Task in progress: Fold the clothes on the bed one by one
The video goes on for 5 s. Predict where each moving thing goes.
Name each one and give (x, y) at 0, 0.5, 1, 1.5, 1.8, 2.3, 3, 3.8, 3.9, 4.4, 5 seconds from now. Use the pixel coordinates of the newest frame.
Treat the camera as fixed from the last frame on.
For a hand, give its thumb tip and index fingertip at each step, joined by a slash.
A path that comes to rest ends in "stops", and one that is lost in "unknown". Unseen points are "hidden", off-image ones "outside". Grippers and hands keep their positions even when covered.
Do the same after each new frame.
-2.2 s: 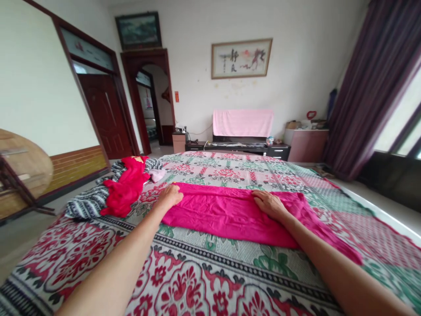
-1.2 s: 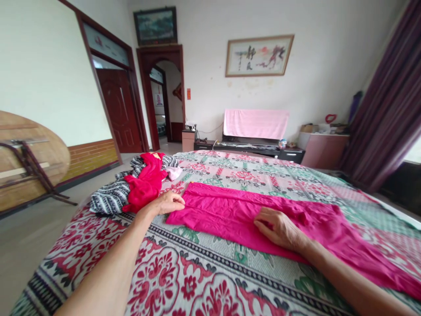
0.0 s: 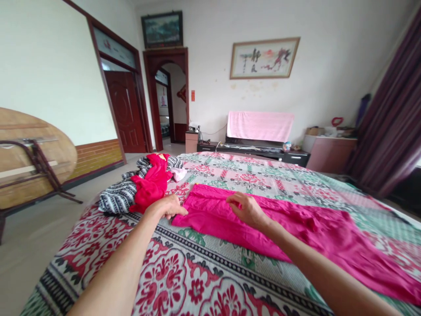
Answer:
magenta shirt with yellow trim and panda print: (280, 227) (254, 224) (265, 225) (298, 234) (299, 232) (301, 234) (300, 235) (295, 232) (295, 232) (276, 228) (289, 232)
left hand: (188, 214)/(175, 215) (185, 222)/(173, 219) (187, 210)/(186, 208) (230, 225)/(232, 225) (240, 230)/(241, 229) (250, 235)/(251, 233) (230, 225)/(222, 212) (222, 231)/(214, 231) (214, 226)/(207, 225) (214, 205)/(211, 205) (264, 233)/(267, 234)
right hand: (231, 204)/(226, 205) (185, 189)/(191, 191) (205, 181)/(206, 184) (239, 192)/(242, 193) (244, 195)/(246, 196) (250, 195)/(252, 198) (253, 199)/(255, 187) (221, 198)/(223, 193) (221, 194)/(221, 193) (226, 176)/(225, 179) (260, 195)/(258, 194)

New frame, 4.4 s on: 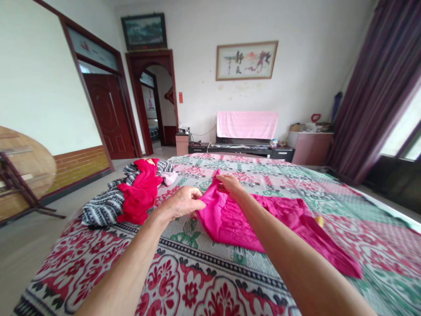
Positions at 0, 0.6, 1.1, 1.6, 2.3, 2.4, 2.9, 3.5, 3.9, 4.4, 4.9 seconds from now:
magenta shirt with yellow trim and panda print: (263, 222) (276, 225) stops
left hand: (205, 206)/(202, 206) (254, 228)/(257, 229) (253, 228)/(255, 228) (254, 225)/(255, 226) (235, 214)/(234, 206) (240, 219)/(236, 206) (244, 226)/(241, 214) (244, 227)/(242, 213) (243, 228)/(241, 213) (245, 230)/(241, 214) (243, 227)/(240, 212)
right hand: (216, 176)/(215, 179) (249, 191)/(248, 192) (254, 194)/(250, 192) (253, 196)/(250, 195) (254, 194)/(251, 189) (255, 195)/(251, 187) (253, 194)/(250, 187) (252, 222)/(250, 207) (254, 223)/(252, 204) (245, 210)/(245, 197) (246, 211)/(245, 198)

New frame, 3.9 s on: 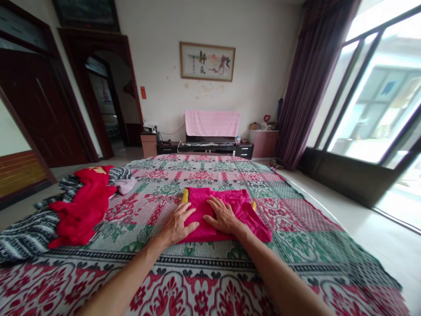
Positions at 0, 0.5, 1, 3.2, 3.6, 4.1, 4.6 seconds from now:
magenta shirt with yellow trim and panda print: (219, 215) (219, 215) (219, 215) (188, 213) (206, 216) (210, 213) (211, 216)
left hand: (197, 223)/(196, 210) (198, 225)/(196, 210) (196, 222)/(195, 209) (151, 208)/(147, 212) (195, 210)/(191, 213) (222, 229)/(223, 232) (231, 250)/(230, 248)
right hand: (204, 217)/(206, 200) (200, 206)/(201, 194) (200, 207)/(202, 195) (180, 177)/(180, 179) (208, 178)/(207, 179) (223, 191)/(222, 191) (229, 197)/(230, 190)

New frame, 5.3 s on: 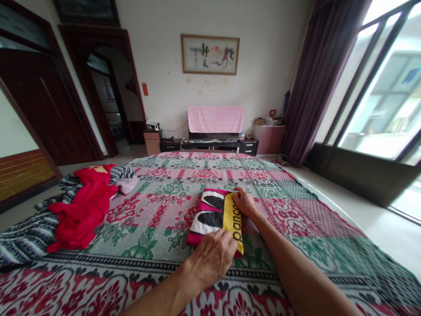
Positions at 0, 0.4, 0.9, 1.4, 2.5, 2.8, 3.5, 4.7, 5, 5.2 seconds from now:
magenta shirt with yellow trim and panda print: (215, 218) (220, 209) (197, 197) (205, 211) (207, 228) stops
left hand: (232, 252)/(233, 253) (213, 211)/(215, 209) (176, 183)/(175, 182) (171, 189)/(170, 190) (182, 206)/(185, 202) (180, 200)/(182, 202) (194, 210)/(199, 210) (194, 218)/(196, 217) (195, 219)/(196, 219) (194, 221)/(196, 222)
right hand: (235, 195)/(234, 189) (239, 189)/(236, 182) (233, 197)/(222, 185) (233, 186)/(232, 192) (220, 204)/(217, 205) (222, 199)/(217, 200) (217, 204)/(208, 202) (214, 209)/(201, 210) (215, 209)/(204, 212) (216, 214)/(203, 219)

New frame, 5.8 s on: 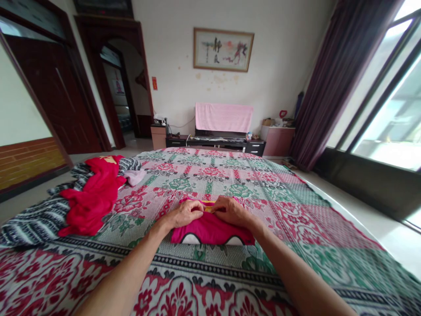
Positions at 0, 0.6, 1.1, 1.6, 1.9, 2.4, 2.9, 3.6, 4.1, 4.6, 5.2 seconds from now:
magenta shirt with yellow trim and panda print: (212, 226) (212, 225) (211, 225) (212, 224) (211, 223) (210, 222) (209, 224) (214, 219) (215, 219) (224, 213) (226, 214)
left hand: (201, 213)/(202, 215) (201, 212)/(204, 213) (199, 211)/(201, 207) (191, 205)/(196, 204) (190, 204)/(194, 204) (187, 202)/(188, 198) (184, 203)/(180, 203) (186, 198)/(185, 199) (189, 206)/(187, 191) (196, 204)/(196, 192) (198, 212)/(202, 208)
right hand: (218, 212)/(210, 215) (214, 210)/(218, 219) (218, 214)/(214, 216) (235, 201)/(231, 196) (232, 206)/(233, 195) (233, 204)/(234, 201) (235, 205)/(233, 204) (238, 196)/(236, 198) (237, 199)/(234, 197) (250, 196)/(246, 196) (250, 198)/(245, 197)

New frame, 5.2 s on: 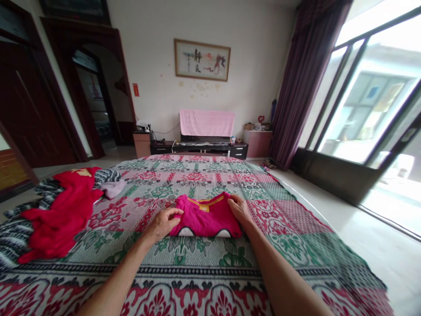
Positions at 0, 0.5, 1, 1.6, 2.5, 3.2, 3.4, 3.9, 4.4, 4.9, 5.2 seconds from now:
magenta shirt with yellow trim and panda print: (207, 217) (224, 211) (259, 193) (260, 194) (267, 192) (272, 194) stops
left hand: (179, 218)/(183, 214) (200, 209)/(203, 202) (238, 195)/(236, 185) (237, 209)/(241, 199) (236, 208)/(238, 205) (231, 205)/(236, 202) (231, 206)/(236, 204) (231, 206)/(237, 204) (227, 201)/(232, 198) (219, 202)/(221, 200) (219, 205)/(221, 201)
right hand: (228, 199)/(224, 198) (242, 191)/(239, 191) (272, 177)/(272, 175) (277, 193)/(281, 196) (290, 191)/(292, 188) (248, 200)/(249, 194) (254, 198)/(248, 194) (254, 192)/(252, 196) (249, 193)/(246, 191) (233, 203)/(228, 203) (232, 202)/(227, 203)

